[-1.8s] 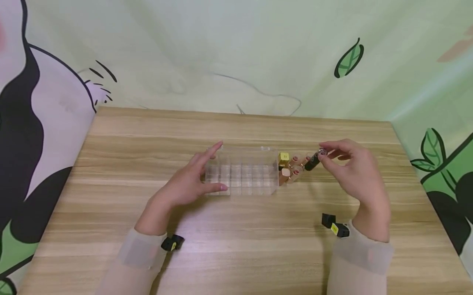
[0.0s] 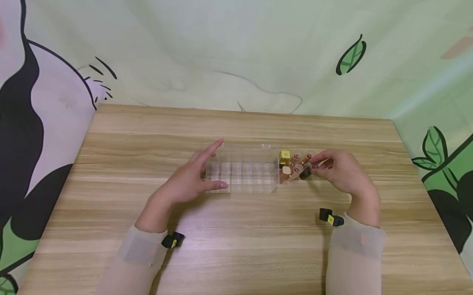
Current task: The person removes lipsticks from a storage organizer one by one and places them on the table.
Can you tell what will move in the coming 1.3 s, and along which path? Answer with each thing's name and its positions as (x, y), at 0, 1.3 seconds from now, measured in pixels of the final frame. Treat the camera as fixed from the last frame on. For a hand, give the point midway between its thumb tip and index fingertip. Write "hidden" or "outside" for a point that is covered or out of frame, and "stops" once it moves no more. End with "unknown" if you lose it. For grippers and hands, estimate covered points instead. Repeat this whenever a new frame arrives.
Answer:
right hand: (303, 166) (305, 156)

